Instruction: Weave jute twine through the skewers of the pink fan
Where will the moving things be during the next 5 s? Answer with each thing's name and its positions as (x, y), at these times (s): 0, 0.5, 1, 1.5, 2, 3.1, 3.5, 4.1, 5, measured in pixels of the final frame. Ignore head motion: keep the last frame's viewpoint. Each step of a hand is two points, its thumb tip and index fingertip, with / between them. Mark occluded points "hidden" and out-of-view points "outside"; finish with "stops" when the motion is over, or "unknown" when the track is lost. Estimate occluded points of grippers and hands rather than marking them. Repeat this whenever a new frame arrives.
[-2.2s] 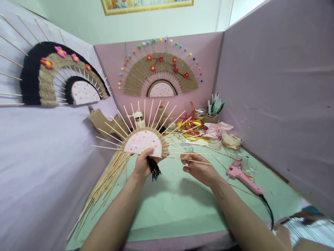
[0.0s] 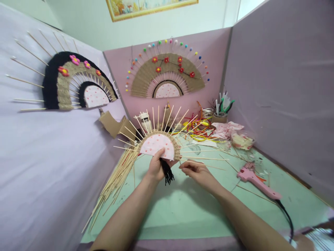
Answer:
pink fan with wooden skewers and black tassel: (158, 145) (165, 149) (159, 146) (158, 145) (159, 145) (160, 146) (157, 145) (165, 148) (166, 148)
jute twine strand: (180, 163) (189, 157) (187, 157) (186, 157) (186, 155) (187, 156) (184, 162) (188, 158) (189, 158)
left hand: (165, 148)/(172, 144) (173, 154)/(179, 150) (167, 151)/(172, 144) (167, 150)/(172, 144) (168, 151)/(173, 145) (168, 151)/(177, 149) (167, 149)/(171, 147) (176, 156)/(180, 152) (177, 156)/(180, 151)
right hand: (182, 168)/(179, 169) (191, 156)/(190, 157) (191, 157)/(191, 158) (192, 159)/(190, 156) (194, 159)/(194, 155) (194, 157)/(194, 151) (187, 166)/(187, 166) (191, 159)/(188, 159) (192, 158)/(191, 158)

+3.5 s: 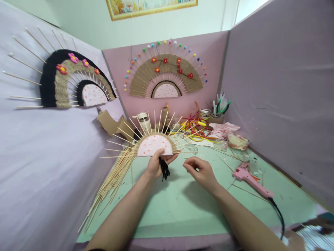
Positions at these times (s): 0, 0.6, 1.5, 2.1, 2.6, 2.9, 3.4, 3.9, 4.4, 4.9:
pink fan with wooden skewers and black tassel: (155, 144) (163, 148) (164, 148) (161, 147) (157, 145) (158, 145) (164, 149) (168, 152) stops
jute twine strand: (182, 161) (186, 157) (187, 157) (184, 156) (182, 161) (189, 154) (188, 155) (192, 154) stops
left hand: (165, 149)/(169, 147) (174, 155)/(178, 152) (174, 156)/(178, 150) (172, 153)/(177, 147) (166, 149)/(171, 144) (167, 150)/(173, 144) (172, 155)/(179, 150) (176, 158)/(186, 159) (176, 159)/(185, 157) (175, 159)/(183, 155)
right hand: (184, 165)/(185, 165) (188, 159)/(186, 158) (190, 157)/(189, 158) (188, 160)/(185, 155) (185, 167)/(184, 171) (193, 153)/(196, 145) (190, 155)/(189, 156) (192, 153)/(192, 155) stops

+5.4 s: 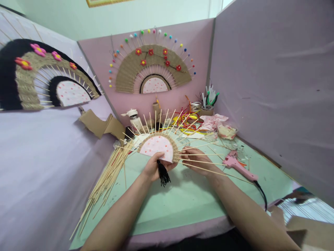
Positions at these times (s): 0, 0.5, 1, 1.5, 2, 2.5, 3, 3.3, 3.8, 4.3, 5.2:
pink fan with wooden skewers and black tassel: (158, 147) (153, 145) (154, 147) (156, 148) (157, 148) (154, 146) (153, 145) (160, 149) (163, 151) (164, 151) (155, 146)
jute twine strand: (181, 153) (179, 152) (181, 148) (180, 147) (179, 147) (182, 146) (179, 149) (181, 149) (184, 149) (184, 149) (180, 153)
left hand: (164, 153)/(171, 148) (162, 150)/(169, 144) (166, 152)/(169, 145) (168, 153)/(170, 145) (169, 155)/(171, 146) (165, 151)/(169, 143) (160, 151)/(168, 144) (167, 157)/(176, 152) (169, 159)/(179, 155) (169, 160)/(180, 156) (163, 152)/(169, 145)
right hand: (184, 151)/(185, 151) (183, 151)/(182, 154) (185, 151)/(183, 147) (182, 152)/(179, 146) (181, 153)/(178, 148) (186, 154)/(183, 148) (181, 150)/(179, 151) (186, 147)/(182, 149) (184, 148)/(185, 151) stops

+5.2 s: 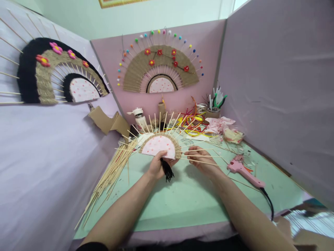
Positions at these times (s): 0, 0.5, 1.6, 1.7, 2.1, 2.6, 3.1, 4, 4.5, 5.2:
pink fan with wooden skewers and black tassel: (159, 145) (158, 148) (166, 156) (167, 156) (168, 155) (167, 154) (167, 153) (165, 150) (165, 148) (157, 144)
jute twine strand: (184, 153) (186, 148) (189, 147) (189, 148) (189, 147) (188, 148) (189, 147) (189, 145) (187, 145) hidden
left hand: (167, 151)/(173, 145) (170, 152)/(169, 145) (175, 160)/(178, 154) unknown
right hand: (187, 154)/(190, 149) (189, 151)/(187, 149) (191, 149)/(191, 149) (191, 149)/(191, 149) (192, 149)/(189, 148) (191, 149)/(188, 148) (191, 150)/(189, 148) (194, 151)/(189, 144) (193, 151)/(187, 144) (244, 171)/(250, 171)

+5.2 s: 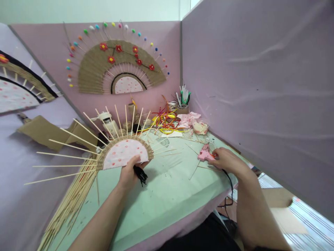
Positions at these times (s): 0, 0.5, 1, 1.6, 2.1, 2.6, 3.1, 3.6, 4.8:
pink fan with wooden skewers and black tassel: (125, 152) (125, 152) (129, 155) (132, 158) (132, 158) (132, 158) (132, 158) (126, 153) (138, 160)
pink hot glue gun: (208, 155) (216, 140) (185, 150) (177, 155) (177, 155) (178, 155) (177, 155) (210, 138) (209, 156)
left hand: (140, 156)/(138, 152) (140, 156)/(138, 151) (143, 159)/(145, 155) (147, 162)/(149, 156) (147, 162)/(150, 156) (147, 162)/(151, 157) (147, 162)/(150, 156) (138, 156)/(140, 151) (152, 166)/(155, 160)
right hand: (210, 160)/(214, 158) (215, 145)/(213, 144) (189, 157)/(182, 160) (181, 162)/(176, 164) (181, 162)/(177, 164) (181, 161)/(177, 164) (180, 162)/(177, 166) (209, 145)/(210, 147) (163, 149)/(161, 149)

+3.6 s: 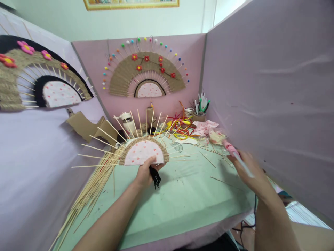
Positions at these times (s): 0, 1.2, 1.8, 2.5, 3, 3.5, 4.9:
pink fan with wooden skewers and black tassel: (145, 151) (155, 160) (155, 160) (155, 160) (155, 161) (153, 157) (154, 158)
pink hot glue gun: (231, 149) (230, 167) stops
left hand: (156, 156)/(157, 151) (168, 168)/(171, 163) (168, 167)/(170, 162) (168, 167)/(170, 159) (168, 168)/(170, 161) (165, 164)/(167, 161) (166, 165)/(168, 159)
right hand: (229, 156)/(229, 158) (180, 153)/(178, 153) (180, 153)/(177, 153) stops

